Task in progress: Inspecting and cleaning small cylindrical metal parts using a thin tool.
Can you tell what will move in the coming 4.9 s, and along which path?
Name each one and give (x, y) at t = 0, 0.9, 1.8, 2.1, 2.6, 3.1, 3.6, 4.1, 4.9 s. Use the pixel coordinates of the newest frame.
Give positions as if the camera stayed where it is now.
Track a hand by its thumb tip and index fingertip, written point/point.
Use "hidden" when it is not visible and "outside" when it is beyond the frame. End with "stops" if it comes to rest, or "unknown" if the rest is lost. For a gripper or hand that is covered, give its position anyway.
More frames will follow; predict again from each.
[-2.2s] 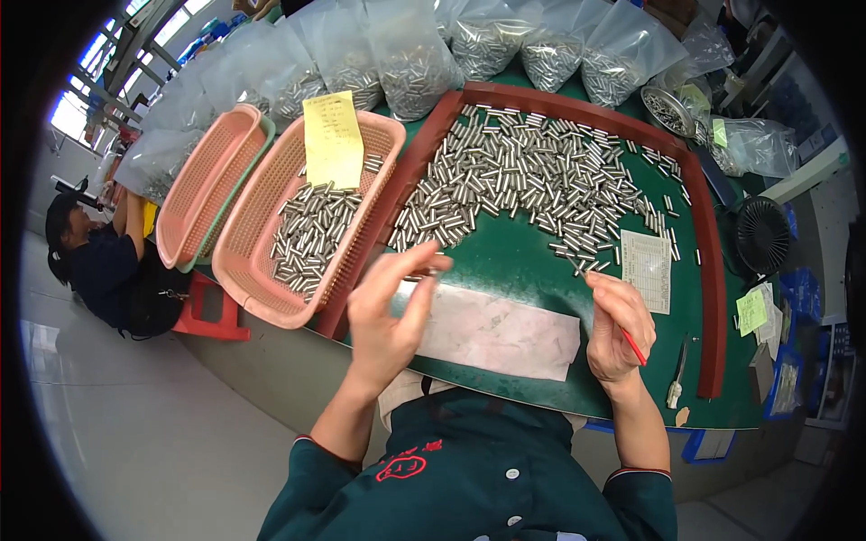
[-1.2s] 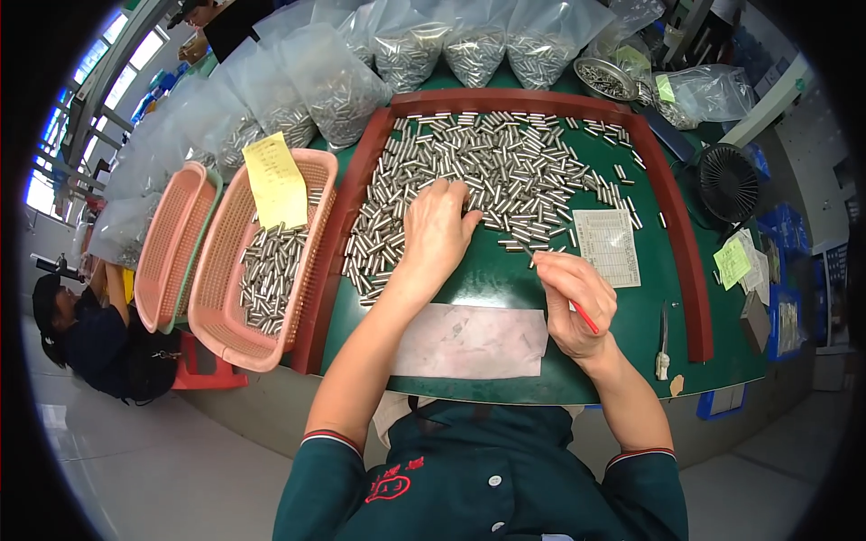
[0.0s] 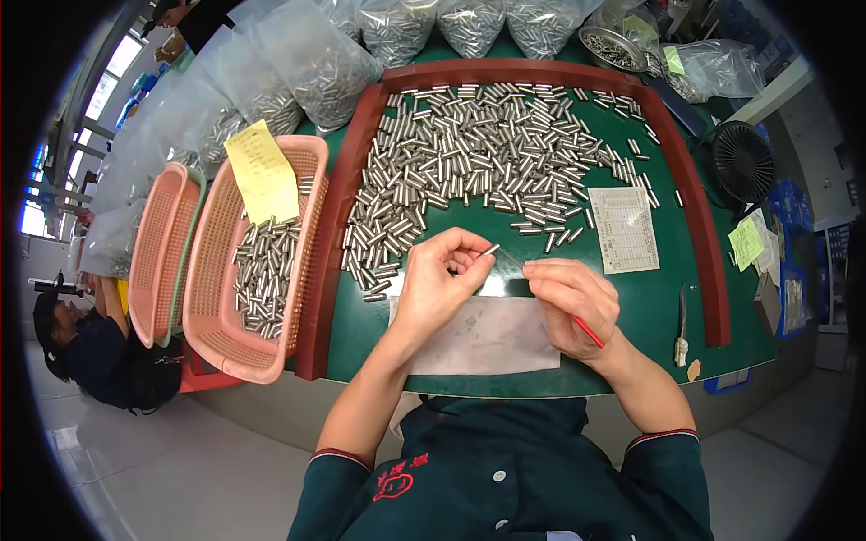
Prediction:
thin red-handled needle file: (552, 299) (543, 307) (551, 311) (553, 314) (556, 319) (548, 314) (554, 310) (543, 306) (572, 316)
small steel cylinder: (489, 252) (491, 252) (495, 243) (491, 246) (500, 256) (493, 254) (484, 245) (487, 247) (448, 223)
left hand: (487, 260)/(483, 251) (487, 259)/(484, 251) (482, 248)/(490, 238) (477, 247)/(487, 245) (485, 257)/(493, 252) (479, 256)/(487, 249) (470, 248)/(478, 240) (475, 252)/(481, 245) (440, 231)/(442, 220)
right hand: (530, 289)/(531, 281) (520, 304)/(528, 287) (525, 318)/(534, 307) unknown

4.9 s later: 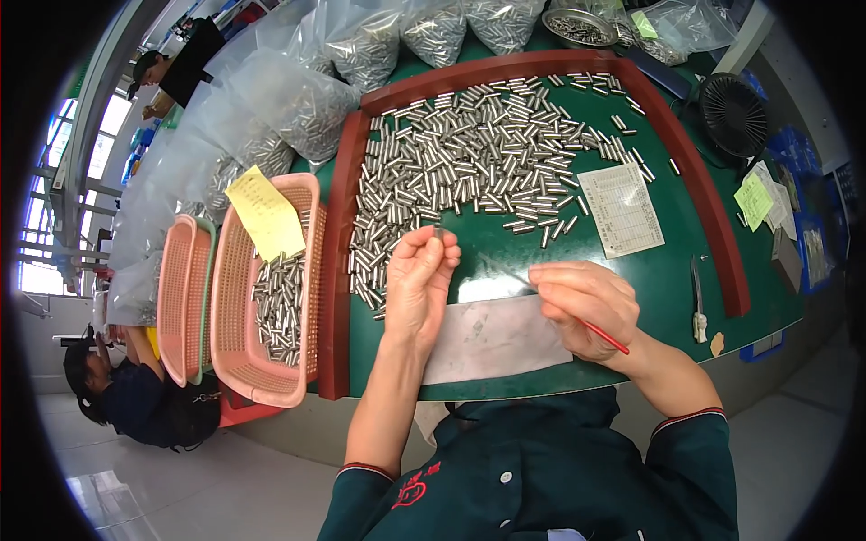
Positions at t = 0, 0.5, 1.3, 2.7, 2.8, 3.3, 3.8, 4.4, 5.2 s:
thin red-handled needle file: (566, 308) (566, 294) (552, 293) (561, 296) (560, 296) (557, 302) (553, 301) (566, 292) (551, 288)
small steel cylinder: (438, 234) (480, 253) (485, 256) (480, 256) (482, 256) (476, 259) (483, 262) (464, 256) (475, 260)
left hand: (432, 243)/(433, 232) (472, 261)/(469, 247) (482, 267)/(480, 254) (465, 257)/(475, 250) (466, 258)/(477, 252) (462, 250)/(477, 264) (468, 255)/(485, 268) (450, 243)/(470, 268) (462, 246)/(481, 273)
right hand: (531, 303)/(538, 288) (546, 294)/(549, 282) (526, 290)/(535, 277) (535, 293)/(546, 286) (533, 294)/(543, 289) (529, 305)/(536, 292) (526, 304)/(538, 291) (544, 291)/(552, 282) (532, 288)/(536, 282)

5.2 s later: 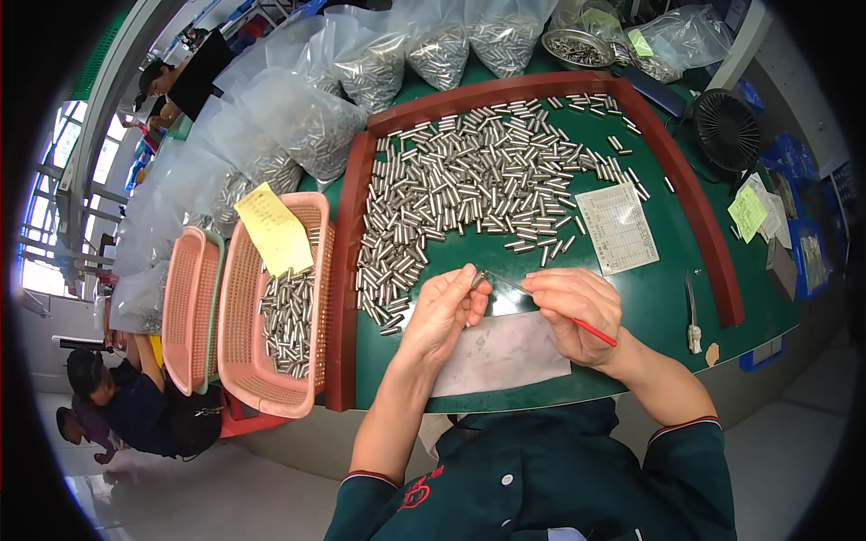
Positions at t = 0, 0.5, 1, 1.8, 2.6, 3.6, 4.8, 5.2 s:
thin red-handled needle file: (549, 304) (569, 278) (563, 285) (621, 266) hidden hidden hidden (598, 297)
small steel cylinder: (478, 279) (478, 282) (477, 286) (513, 260) (472, 235) (410, 242) (423, 264) (426, 303)
left hand: (465, 266)/(483, 291) (463, 264)/(475, 298) (465, 268)/(480, 297) (502, 268)/(504, 268) (471, 247)/(469, 242) (413, 260)/(407, 252) (426, 281)/(420, 269) (408, 307)/(410, 297)
right hand: (532, 305)/(535, 300) (559, 278)/(556, 276) (552, 284)/(547, 279) (626, 270)/(614, 257) (630, 235)/(624, 227) (609, 237)/(605, 238) (613, 280)/(608, 272) (577, 293)/(584, 287)

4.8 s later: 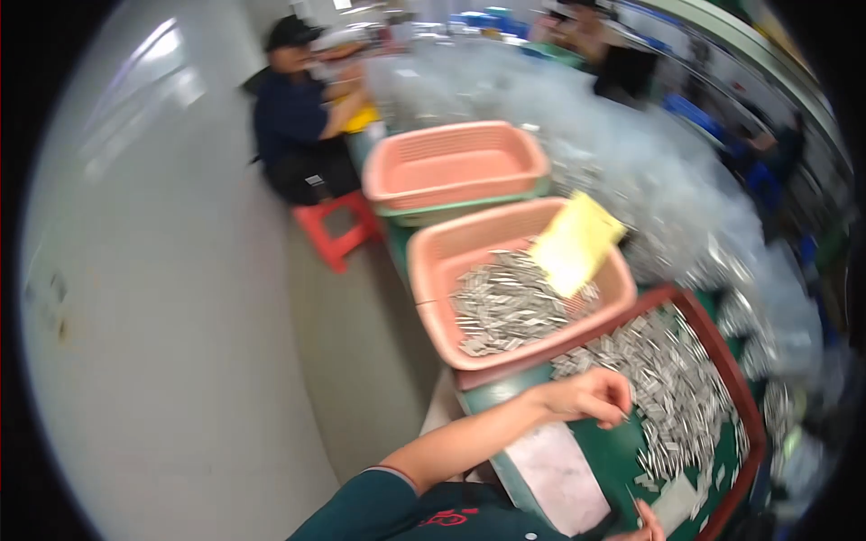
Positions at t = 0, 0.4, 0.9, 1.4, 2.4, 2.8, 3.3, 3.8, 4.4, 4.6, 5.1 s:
thin red-handled needle file: hidden (634, 530) (633, 519) (621, 512) hidden (651, 521) (640, 516) (632, 520) (620, 514) (628, 513) (638, 530)
small steel cylinder: (624, 417) (593, 430) (597, 426) (599, 428) (626, 446) (615, 456) (615, 461) (615, 453) (615, 455) (617, 457) (611, 433)
left hand: (613, 425)/(618, 415) (593, 423)/(590, 414) (597, 423)/(598, 415) (601, 424)/(601, 415) (616, 439)/(624, 431) (610, 453)/(617, 448) (610, 457)/(615, 453) (610, 452)/(616, 448) (608, 452)/(615, 448) (611, 455)/(618, 451) (604, 432)/(611, 425)
right hand: (647, 531)/(647, 525) (632, 517)/(639, 519) (633, 506)/(643, 514) (619, 500)/(628, 509) unknown

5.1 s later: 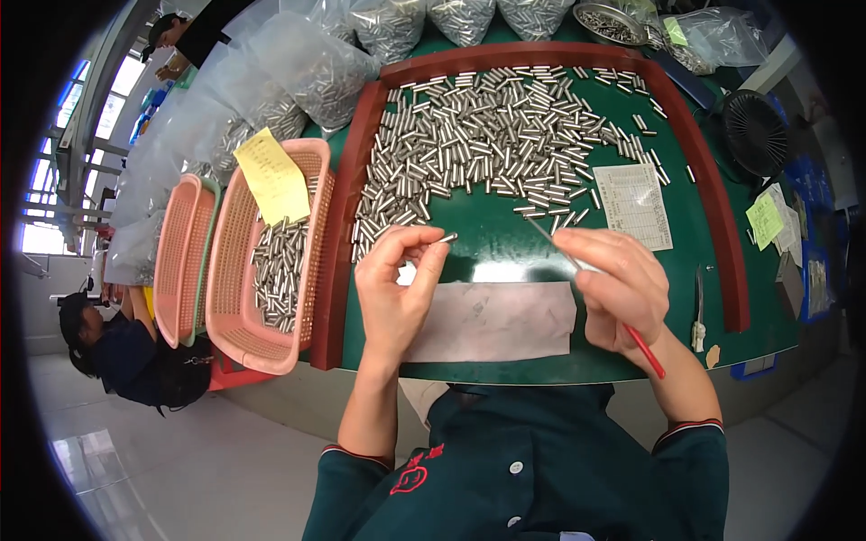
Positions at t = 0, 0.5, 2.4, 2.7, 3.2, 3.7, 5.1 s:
thin red-handled needle file: (598, 288) (580, 286) (581, 260) (586, 268) (585, 268) (590, 275) (582, 280)
small steel cylinder: (447, 239) (408, 306) (389, 311) (396, 314) (410, 312) (418, 308) (442, 307)
left hand: (438, 247)/(434, 236) (402, 314)/(397, 305) (379, 316)/(384, 311) (383, 318)/(393, 310) (397, 322)/(405, 314) (407, 315)/(414, 308) (428, 313)/(439, 306)
right hand: (564, 277)/(574, 272) (551, 276)/(553, 268) (572, 266)/(570, 252) (574, 267)/(575, 257) (573, 270)/(569, 260) (579, 277)/(577, 265) (568, 278)/(568, 269)

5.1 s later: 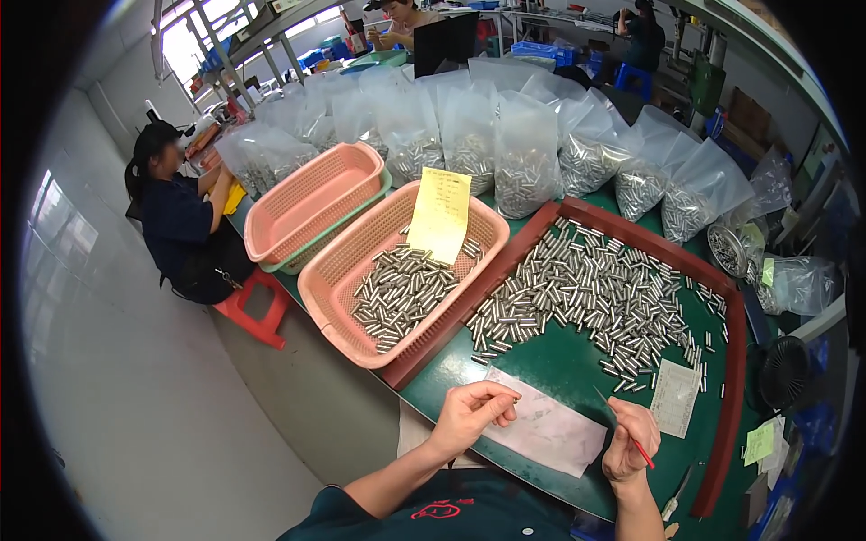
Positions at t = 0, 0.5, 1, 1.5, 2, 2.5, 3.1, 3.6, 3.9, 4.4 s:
small steel cylinder: (516, 400) (516, 407) (517, 411) (465, 379) hidden hidden hidden hidden hidden hidden
small steel cylinder: hidden hidden hidden hidden hidden hidden (580, 358) (581, 373) (583, 378) (588, 377)
left hand: (504, 399)/(512, 399) (507, 405)/(515, 407) (510, 409)/(514, 408) (461, 383)/(464, 370) (499, 348)/(491, 353) (552, 329)/(558, 315) (573, 358)/(575, 349) (575, 374)/(576, 365) (576, 381)/(576, 373) (579, 380)/(580, 376)
right hand: (616, 423)/(619, 417) (618, 423)/(621, 417) (618, 423)/(620, 419) (616, 425)/(621, 417) (609, 417)/(616, 414) (613, 414)/(622, 411) (619, 420)/(631, 417) (602, 412)/(616, 409) (600, 410)/(613, 408) (595, 412)/(613, 408)

